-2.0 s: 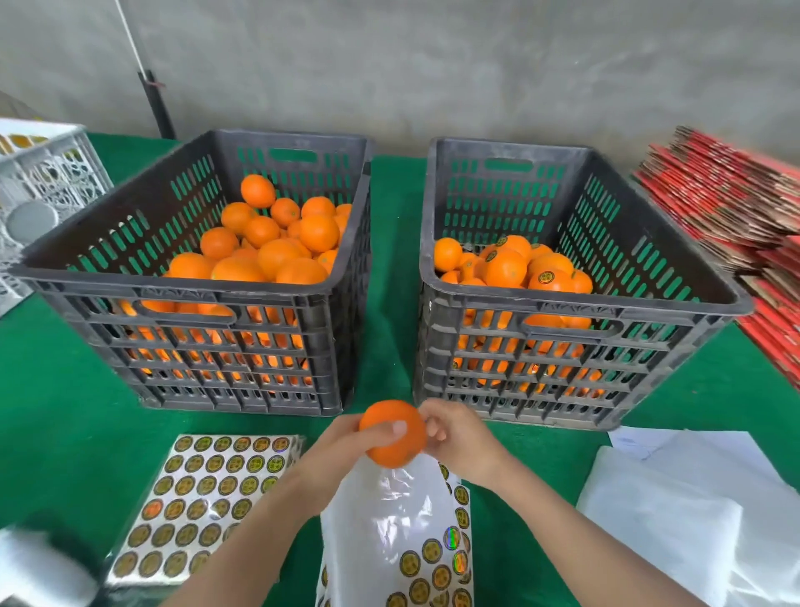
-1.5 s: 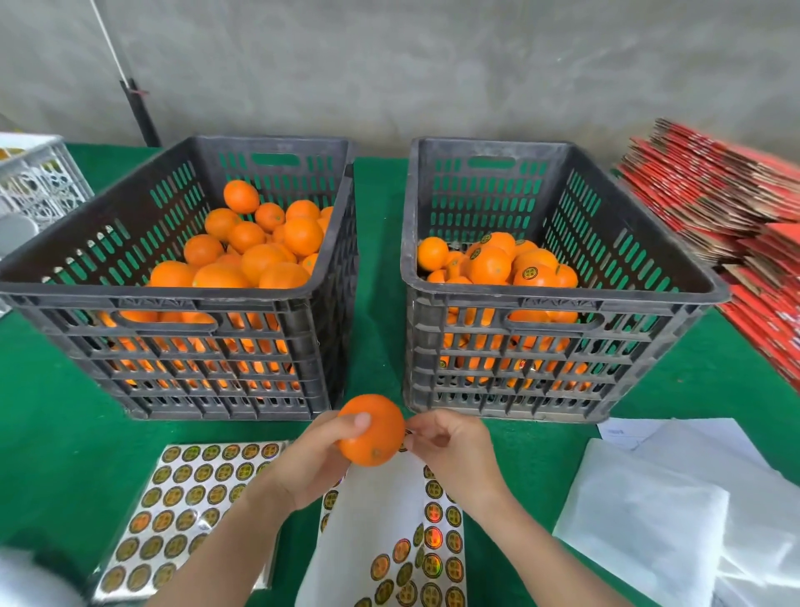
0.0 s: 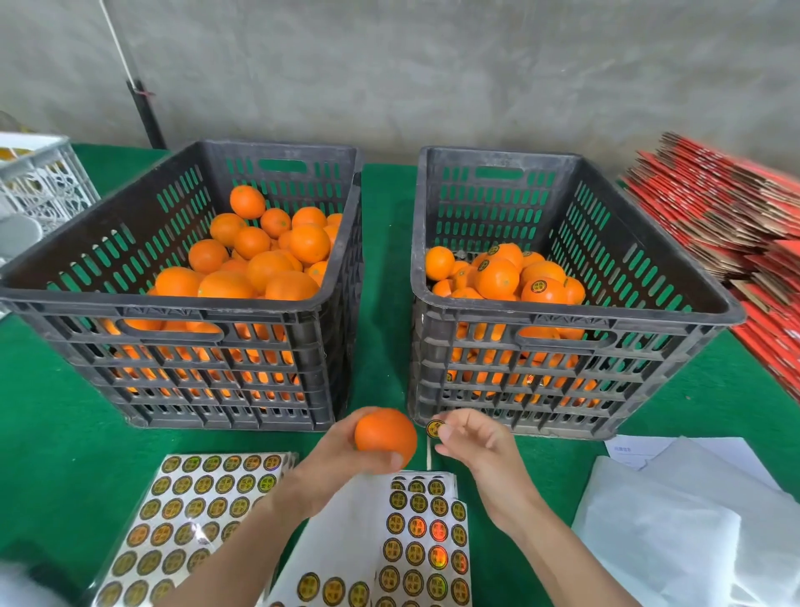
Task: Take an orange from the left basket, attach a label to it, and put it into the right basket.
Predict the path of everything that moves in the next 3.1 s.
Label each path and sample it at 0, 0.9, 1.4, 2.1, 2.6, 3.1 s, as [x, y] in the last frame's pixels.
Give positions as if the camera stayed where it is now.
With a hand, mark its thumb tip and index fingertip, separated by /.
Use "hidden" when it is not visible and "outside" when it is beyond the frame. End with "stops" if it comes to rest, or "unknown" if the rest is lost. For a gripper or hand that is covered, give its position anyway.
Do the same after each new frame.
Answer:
orange: [386, 437] [395, 431] [501, 244] [452, 286] stops
partly used sticker sheet: [335, 548] [335, 548] [335, 548] [335, 548] [311, 549] [340, 489]
round gold sticker: [435, 428] [411, 432] [534, 260] hidden hidden hidden
left hand: [405, 468]/[398, 414] [401, 406]/[410, 411] [438, 233]/[471, 248] [428, 268]/[446, 260] [338, 392]/[355, 373] [372, 447]/[367, 431]
right hand: [432, 430]/[431, 435] [403, 423]/[408, 426] [469, 284]/[508, 204] [461, 188]/[462, 178] [329, 519]/[361, 530] [390, 425]/[390, 415]

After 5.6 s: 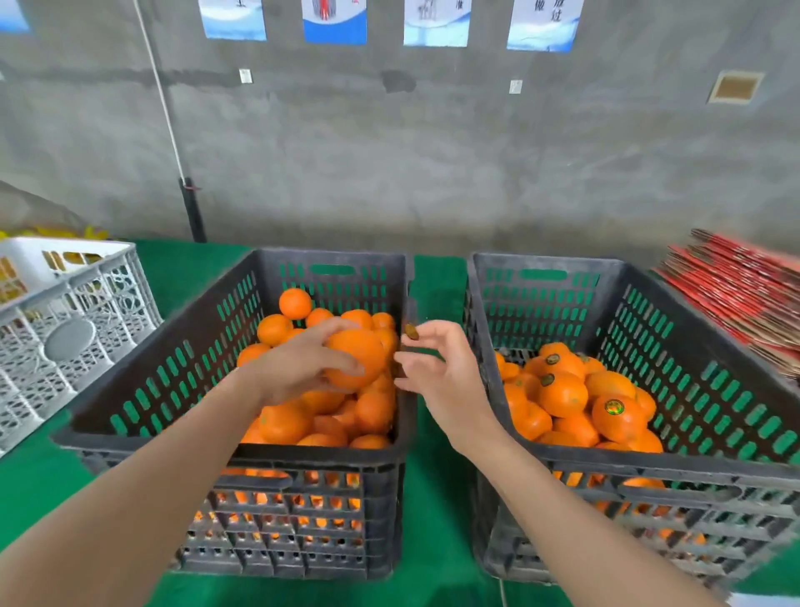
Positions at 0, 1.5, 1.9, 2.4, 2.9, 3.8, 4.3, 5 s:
orange: [354, 357] [540, 397] [527, 335] [515, 354] stops
orange: [284, 421] [284, 421] [284, 421] [284, 421] [327, 388] [414, 578] outside outside
partly used sticker sheet: hidden outside outside outside outside outside [477, 588] outside
round gold sticker: [411, 332] [616, 431] hidden hidden hidden hidden hidden hidden
left hand: [371, 373]/[377, 334] [539, 371]/[545, 365] [514, 377]/[531, 360] [518, 380]/[533, 362] [334, 376]/[321, 354] outside/[416, 531] [407, 606]/[398, 587] [437, 606]/outside
right hand: [406, 359]/[410, 336] [560, 459]/[566, 353] [536, 347]/[532, 312] [517, 325]/[515, 307] [382, 386]/[368, 361] outside/[492, 582] outside/[527, 566] outside/[521, 564]

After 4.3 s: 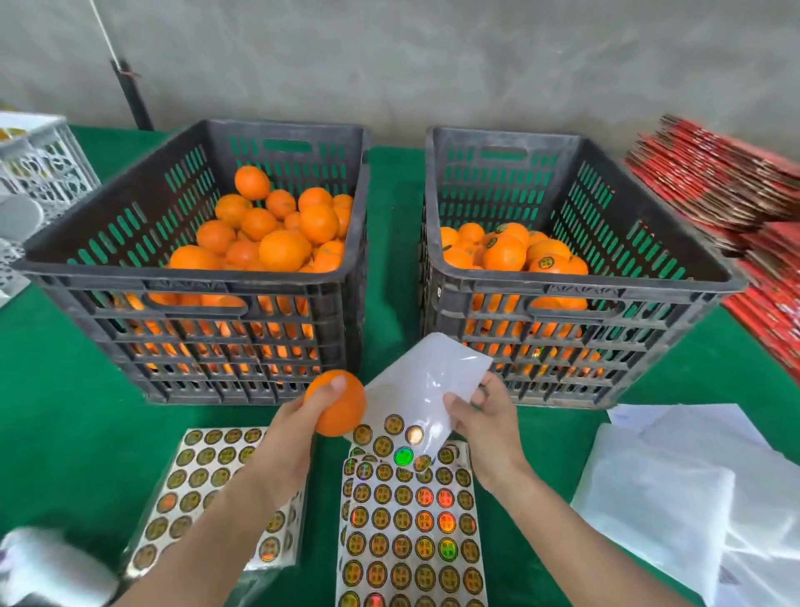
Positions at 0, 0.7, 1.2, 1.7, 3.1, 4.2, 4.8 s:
orange: [335, 402] [376, 420] [370, 422] [369, 413] [398, 400] [539, 171] [545, 221]
partly used sticker sheet: [416, 400] [440, 440] [423, 431] [433, 410] [396, 466] [378, 445] [378, 445]
round gold sticker: [362, 434] [414, 514] [393, 484] [387, 473] [417, 400] [554, 159] [549, 192]
left hand: [346, 386]/[346, 389] [370, 387]/[409, 430] [386, 400]/[386, 407] [374, 384]/[387, 404] [392, 374]/[409, 388] [493, 229]/[500, 220] [501, 251]/[495, 248]
right hand: [443, 401]/[453, 374] [469, 412]/[448, 373] [456, 405]/[453, 391] [390, 470]/[397, 471] [408, 391]/[411, 401] [518, 193]/[542, 142] [537, 209]/[533, 178]

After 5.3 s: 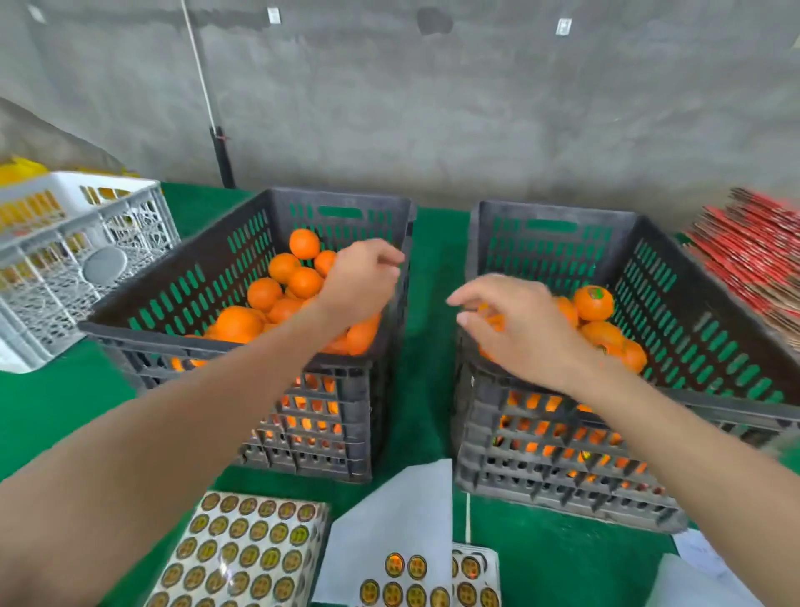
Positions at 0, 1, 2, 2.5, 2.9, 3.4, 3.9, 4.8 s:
orange: [329, 299] [348, 248] [358, 464] [395, 468] [384, 457] [396, 450] [408, 480] [422, 473]
partly used sticker sheet: [394, 541] [391, 548] [422, 571] [447, 590] [470, 595] [417, 511] [436, 601] [416, 604]
round gold sticker: hidden hidden [417, 475] [417, 483] [417, 490] [424, 486] [432, 480] [440, 490]
left hand: [386, 266]/[397, 258] [374, 274]/[354, 231] [360, 455]/[398, 478] [402, 468]/[420, 466] [382, 451]/[421, 477] [393, 437]/[424, 474] [415, 500]/[432, 470] [433, 490]/[464, 464]
right hand: [462, 316]/[452, 303] [414, 480]/[413, 442] [448, 491]/[431, 472] [427, 476]/[425, 477] [421, 473]/[422, 474] [404, 511]/[411, 518] [432, 473]/[431, 483] [401, 543]/[430, 425]

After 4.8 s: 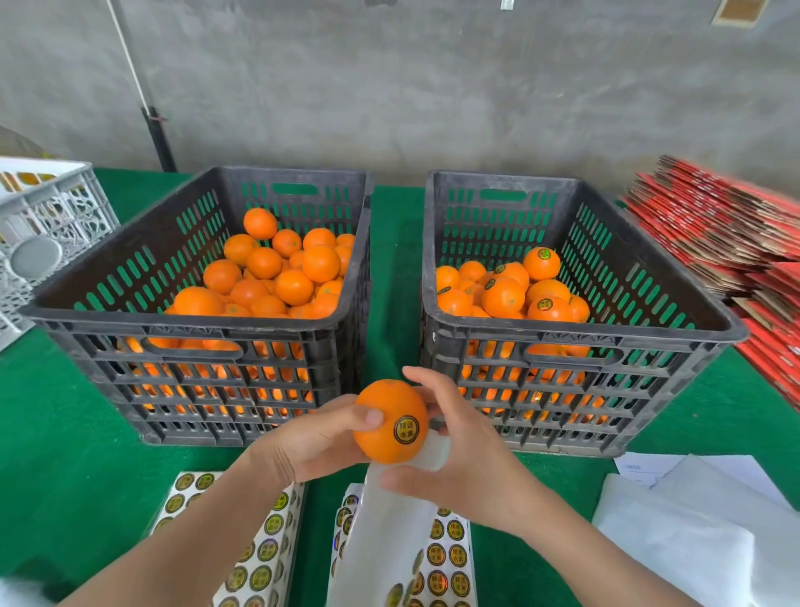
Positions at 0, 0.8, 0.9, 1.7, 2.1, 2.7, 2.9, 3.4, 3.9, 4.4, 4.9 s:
orange: [390, 422] [471, 267] [464, 271] [472, 272] stops
partly used sticker sheet: [390, 526] [447, 350] [447, 357] [383, 362] [377, 400] [377, 437] [374, 452] [373, 465] [393, 507] [393, 487] [393, 487]
round gold sticker: [406, 429] [462, 264] [466, 254] hidden hidden hidden hidden hidden hidden hidden hidden
round gold sticker: hidden [478, 393] [480, 395] [428, 383] [429, 419] [429, 451] [431, 471] [430, 486] [430, 474] [361, 315] [362, 304]
left hand: [398, 423]/[428, 409] [437, 284]/[443, 280] [425, 279]/[432, 279] [334, 282]/[338, 285] [334, 386]/[400, 392] [367, 452]/[412, 435] [369, 459]/[411, 449] [366, 469]/[407, 461] [374, 516]/[385, 514] [331, 413]/[323, 430] [295, 322]/[271, 327]
right hand: [373, 475]/[394, 371] [467, 280]/[476, 248] [471, 283]/[476, 255] [431, 379]/[436, 347] [423, 423]/[424, 387] [436, 447]/[429, 432] [436, 467]/[432, 456] [424, 489]/[424, 478] [432, 472]/[426, 475] [365, 335]/[357, 317] [308, 295]/[288, 236]

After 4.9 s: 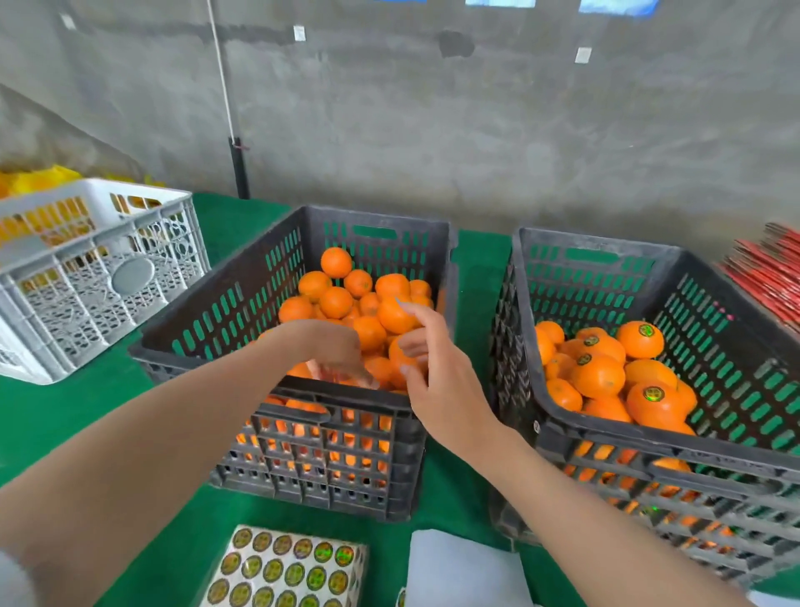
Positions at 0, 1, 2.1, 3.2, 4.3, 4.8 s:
orange: hidden [435, 360] [486, 415] [530, 465] [554, 320] [548, 326]
round gold sticker: [489, 401] [509, 380] [558, 454] [559, 490] hidden hidden
left hand: [378, 382]/[350, 382] [432, 415]/[455, 322] [492, 403]/[490, 380] [546, 405]/[545, 475] [611, 374]/[602, 361] [366, 363]/[367, 356]
right hand: [405, 363]/[396, 302] [514, 374]/[501, 380] [556, 433]/[544, 448] [539, 477]/[547, 419] [549, 328]/[555, 298] [414, 347]/[412, 321]

